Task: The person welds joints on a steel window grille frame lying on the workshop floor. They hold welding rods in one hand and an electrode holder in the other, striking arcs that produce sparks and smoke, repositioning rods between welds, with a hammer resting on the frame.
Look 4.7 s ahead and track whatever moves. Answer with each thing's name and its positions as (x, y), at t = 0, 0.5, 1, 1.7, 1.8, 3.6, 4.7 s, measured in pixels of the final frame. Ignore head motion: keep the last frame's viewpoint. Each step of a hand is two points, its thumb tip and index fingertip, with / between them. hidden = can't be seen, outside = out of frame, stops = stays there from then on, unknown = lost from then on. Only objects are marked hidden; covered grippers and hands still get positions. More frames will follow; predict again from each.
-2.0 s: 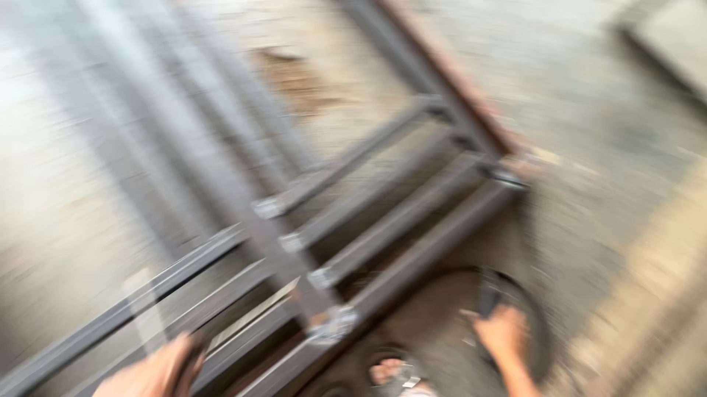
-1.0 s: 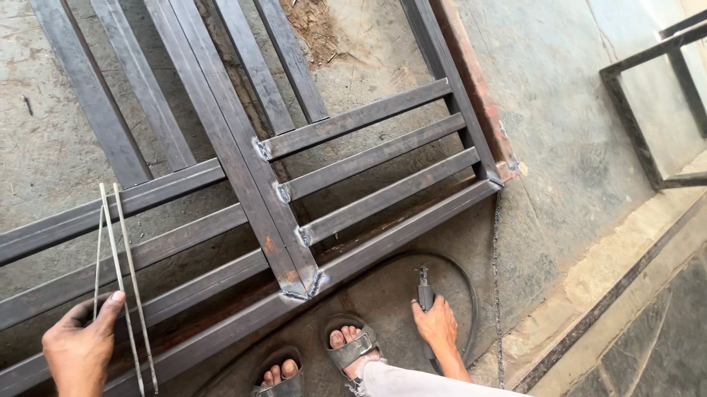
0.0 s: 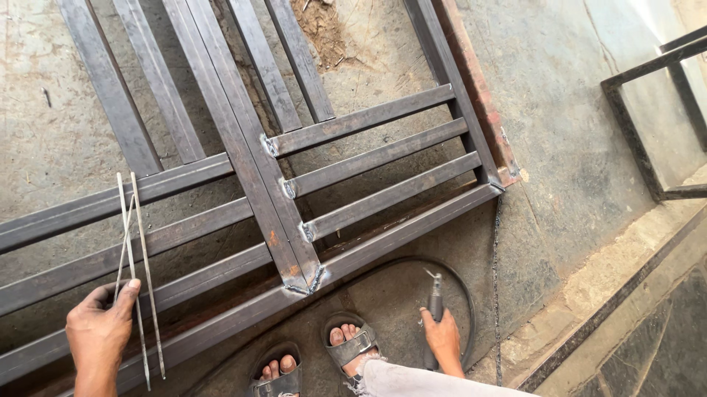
bunch of thin grey welding rods: (136, 278) (156, 269) (166, 264) (161, 278) (153, 284) (64, 215) (105, 262)
black electrode holder: (436, 305) (440, 295) (515, 259) (405, 154) (396, 146) hidden hidden
left hand: (136, 279)/(128, 283) (157, 265)/(145, 268) (159, 267)/(144, 265) (147, 331)/(136, 318) (136, 334)/(127, 314) (17, 162)/outside (100, 231)/(91, 236)
right hand: (421, 303)/(436, 308) (420, 294)/(450, 296) (507, 275)/(517, 263) (421, 186)/(428, 153) (408, 182)/(416, 148) (357, 111)/(355, 91) (350, 183)/(350, 163)

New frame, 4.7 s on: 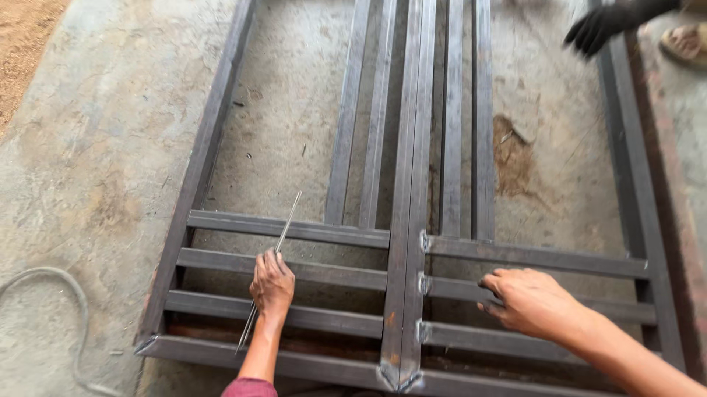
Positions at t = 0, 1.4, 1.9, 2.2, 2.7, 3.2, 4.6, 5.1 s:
bunch of thin grey welding rods: (271, 268) (276, 253) (259, 272) (263, 272) (274, 266) (275, 268) (254, 251) (259, 245)
steel-headed hammer with dark handle: hidden hidden hidden hidden hidden (270, 95) outside outside
left hand: (281, 246)/(274, 246) (286, 241)/(278, 254) (277, 248)/(266, 251) (279, 248)/(267, 249) (284, 245)/(279, 237) (285, 245)/(280, 237) (253, 255)/(243, 266) (259, 246)/(250, 254)
right hand: (483, 309)/(491, 289) outside (584, 375)/(603, 355) (528, 313)/(548, 293) (414, 207)/(428, 195) (261, 153)/(287, 113) outside outside

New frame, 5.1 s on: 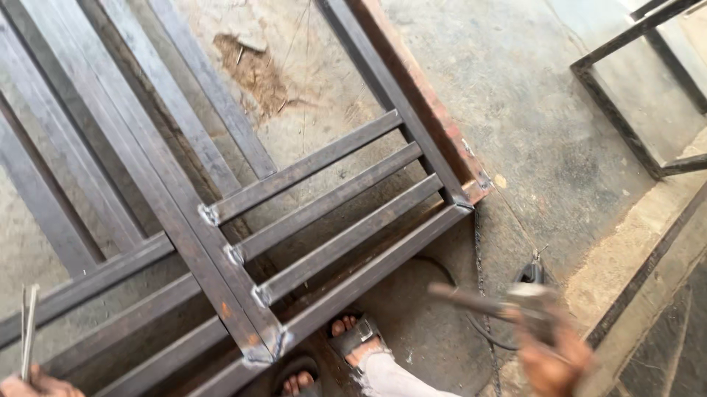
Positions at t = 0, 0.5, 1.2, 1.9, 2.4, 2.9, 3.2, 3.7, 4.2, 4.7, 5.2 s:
bunch of thin grey welding rods: (27, 347) (38, 348) (55, 394) outside outside outside outside outside outside outside outside
steel-headed hammer with dark handle: (503, 307) (478, 311) (329, 181) (292, 175) (295, 171) (296, 169) (297, 173) (302, 175) (286, 176) (274, 180) (264, 186)
left hand: (26, 350)/(22, 366) (44, 358)/(42, 377) (58, 356)/(54, 375) outside outside outside outside outside (59, 391)/outside (62, 389)/outside (66, 378)/(60, 394)
right hand: (529, 309)/(563, 294) (475, 308)/(500, 291) (365, 208)/(372, 208) (340, 206)/(356, 199) (342, 205)/(356, 198) (340, 203)/(352, 195) (341, 205)/(355, 197) (348, 203)/(360, 194) (338, 207)/(350, 197) (321, 208)/(334, 195) (324, 201)/(339, 191)

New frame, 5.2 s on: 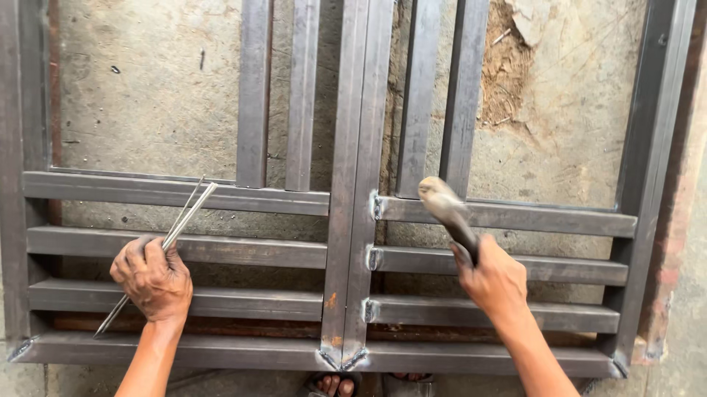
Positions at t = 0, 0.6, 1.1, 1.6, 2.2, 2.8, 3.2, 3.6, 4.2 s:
bunch of thin grey welding rods: (158, 254) (158, 250) hidden hidden (165, 246) (158, 269) (156, 270) (160, 268) (165, 262)
black electrode holder: hidden hidden outside outside (609, 332) (474, 275) (473, 268) (469, 264) (471, 259)
steel-headed hammer with dark handle: (456, 226) (559, 171) (572, 185) stops
right hand: (472, 247)/(488, 242) (572, 196)/(588, 197) outside outside (603, 360)/(601, 339) (462, 317)/(494, 285) (467, 310)/(495, 276) (464, 305)/(490, 270) (466, 300)/(492, 267)

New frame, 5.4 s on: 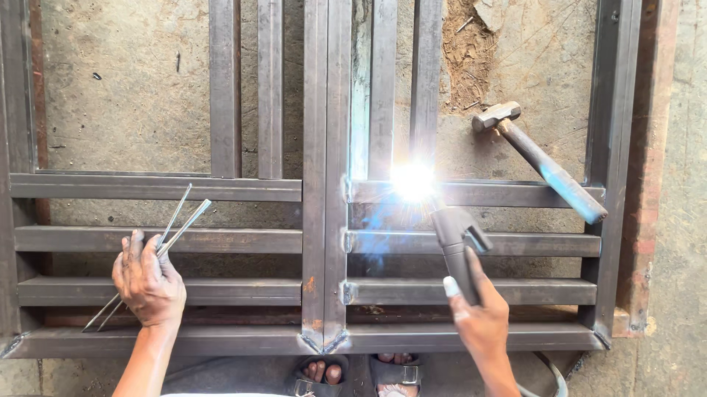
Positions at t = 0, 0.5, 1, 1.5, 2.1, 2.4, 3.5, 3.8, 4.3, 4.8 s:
black electrode holder: (454, 243) (455, 246) (451, 244) (461, 247) (453, 245) (452, 246) (451, 245) (464, 271) (453, 246) (452, 245)

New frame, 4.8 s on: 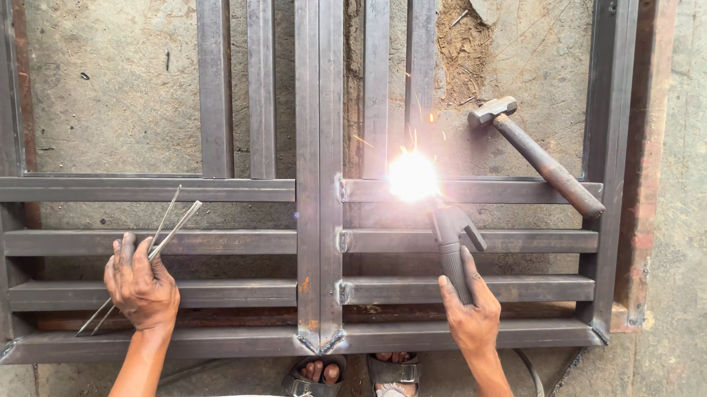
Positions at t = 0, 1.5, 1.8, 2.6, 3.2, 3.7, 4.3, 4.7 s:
bunch of thin grey welding rods: (144, 266) (144, 265) (144, 265) (144, 264) (185, 234) (402, 211) (386, 242) (361, 239)
black electrode holder: (450, 243) (452, 243) (450, 242) (496, 252) hidden hidden (586, 395) (497, 340)
left hand: (154, 246)/(148, 237) (154, 244)/(147, 236) (154, 244)/(148, 237) (155, 241)/(147, 234) (221, 229)/(220, 211) (409, 227)/(395, 226) (396, 259)/(407, 247) (390, 241)/(386, 251)
right hand: (443, 280)/(467, 249) (446, 280)/(471, 249) (444, 280)/(467, 248) (487, 293)/(514, 266) unknown

